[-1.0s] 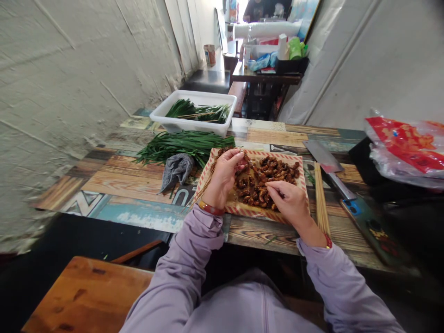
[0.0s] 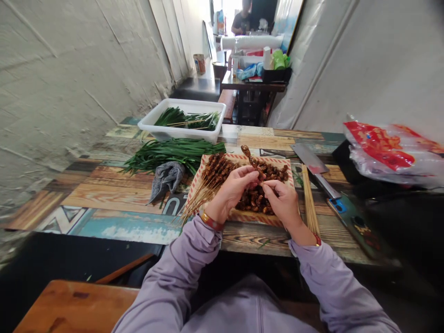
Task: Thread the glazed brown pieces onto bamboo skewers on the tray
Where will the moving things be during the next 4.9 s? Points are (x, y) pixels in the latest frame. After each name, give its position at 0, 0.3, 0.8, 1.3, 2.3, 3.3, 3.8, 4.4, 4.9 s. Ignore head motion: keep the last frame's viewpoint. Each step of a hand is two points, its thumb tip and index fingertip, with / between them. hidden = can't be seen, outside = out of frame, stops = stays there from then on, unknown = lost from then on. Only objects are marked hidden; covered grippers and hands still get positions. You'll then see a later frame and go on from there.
bamboo skewer: (259, 176) (255, 178) (256, 177) (249, 179) (252, 177) (250, 182) stops
glazed brown piece: (246, 151) (238, 148) (239, 146) (231, 154) (235, 153) (233, 161) stops
left hand: (260, 173)/(259, 173) (256, 170)/(254, 173) (258, 171)/(257, 173) (241, 158)/(238, 164) (241, 159)/(239, 161) (232, 158)/(232, 157) stops
right hand: (265, 186)/(261, 187) (262, 187)/(258, 187) (264, 187)/(260, 187) (260, 191)/(255, 192) stops

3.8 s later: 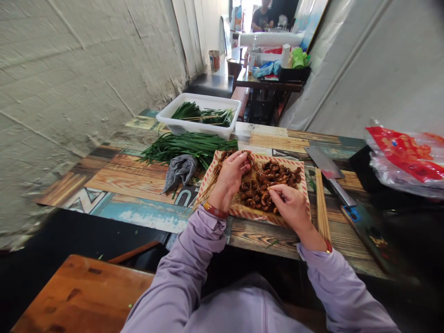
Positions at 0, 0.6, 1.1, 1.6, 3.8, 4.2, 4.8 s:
glazed brown piece: (248, 157) (249, 158) (250, 157) (255, 149) hidden hidden hidden
left hand: (248, 155)/(248, 153) (248, 154)/(249, 153) (250, 154)/(250, 154) (255, 152)/(254, 155) (246, 241)/(259, 212) (233, 232)/(245, 208) (260, 194)/(262, 186)

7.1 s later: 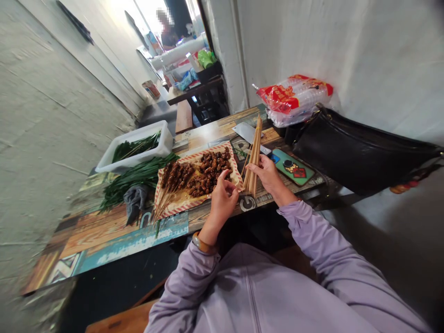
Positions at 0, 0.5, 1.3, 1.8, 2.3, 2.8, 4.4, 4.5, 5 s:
bundle of bamboo skewers: (255, 155) (256, 161) (256, 166) stops
bamboo skewer: (243, 167) (207, 181) (211, 216) (234, 208) (239, 201) (238, 202) (219, 160) (214, 156) (205, 164)
glazed brown piece: hidden hidden hidden hidden hidden (183, 178) (180, 143) (171, 149) (179, 162)
left hand: (236, 190)/(229, 171) (203, 205)/(193, 185) (201, 226)/(201, 199) (179, 199)/(180, 189) (187, 191)/(191, 191) (185, 181)/(186, 177) (177, 143)/(181, 140) (170, 149)/(173, 147) (177, 160)/(177, 161)
right hand: (248, 165)/(252, 159) (255, 165)/(256, 153) (219, 212)/(214, 212) (222, 198)/(221, 198) (229, 190)/(228, 190) (229, 190)/(228, 190) (213, 157)/(211, 156) (213, 159)/(211, 157) (210, 169)/(205, 164)

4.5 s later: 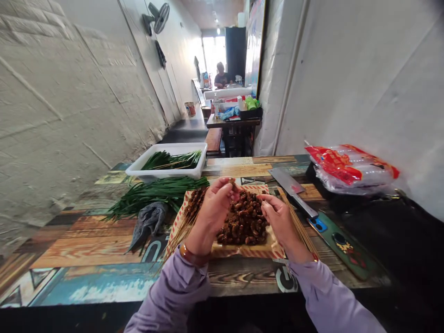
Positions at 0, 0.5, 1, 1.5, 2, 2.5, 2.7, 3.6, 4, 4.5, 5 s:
bamboo skewer: (264, 200) (251, 205) (247, 216) stops
glazed brown piece: (232, 183) (227, 196) (233, 202) (231, 200) (231, 200) (232, 200) (232, 200) (237, 204) stops
left hand: (234, 184)/(233, 181) (227, 194)/(224, 192) (230, 195)/(226, 195) (231, 195)/(226, 196) (231, 195)/(227, 196) (231, 196)/(227, 196) (232, 196)/(227, 196) (235, 199)/(230, 197) (238, 200)/(233, 198) stops
right hand: (263, 203)/(257, 198) (257, 214)/(250, 205) (252, 223)/(241, 212) (250, 224)/(240, 212) (250, 224)/(240, 212) (251, 224)/(239, 212) (251, 224)/(240, 212) (251, 221)/(241, 210) stops

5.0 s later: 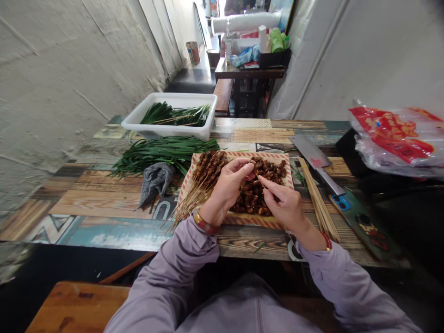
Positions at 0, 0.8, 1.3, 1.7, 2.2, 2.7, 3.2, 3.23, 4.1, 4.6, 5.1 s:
glazed brown piece: (254, 170) (255, 171) (248, 169) (255, 171) (255, 183) (258, 182) (258, 182) (258, 182) (254, 175) (251, 173) hidden
glazed brown piece: hidden hidden hidden hidden hidden hidden (248, 166) (249, 167) (246, 165) (241, 161) (235, 159)
left hand: (255, 166)/(252, 165) (258, 168)/(255, 167) (251, 164)/(247, 164) (258, 169)/(254, 169) (244, 157)/(245, 155) (247, 173)/(251, 170) (247, 171)/(250, 168) (247, 170)/(251, 167) (248, 163)/(248, 158) (240, 156)/(244, 156) (236, 155)/(235, 159)
right hand: (266, 190)/(256, 179) (265, 188)/(257, 182) (264, 190)/(258, 187) (265, 188)/(259, 187) (271, 183)/(268, 185) (271, 185)/(267, 185) (271, 185)/(267, 186) (270, 185)/(266, 186) (267, 188)/(263, 190) (266, 191)/(261, 191) (264, 193)/(259, 193)

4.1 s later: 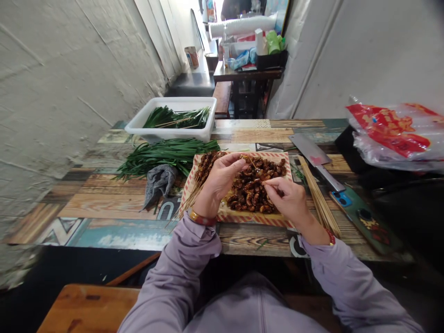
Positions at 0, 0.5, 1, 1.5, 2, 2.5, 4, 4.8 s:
glazed brown piece: (246, 164) (241, 160) (235, 159) (235, 160) (236, 160) (241, 163) (249, 160) (246, 153)
left hand: (248, 162)/(248, 157) (240, 155)/(244, 155) (236, 154)/(236, 159) (236, 154)/(234, 160) (237, 154)/(235, 161) (241, 156)/(240, 161) (256, 165)/(257, 164) (258, 166)/(260, 167)

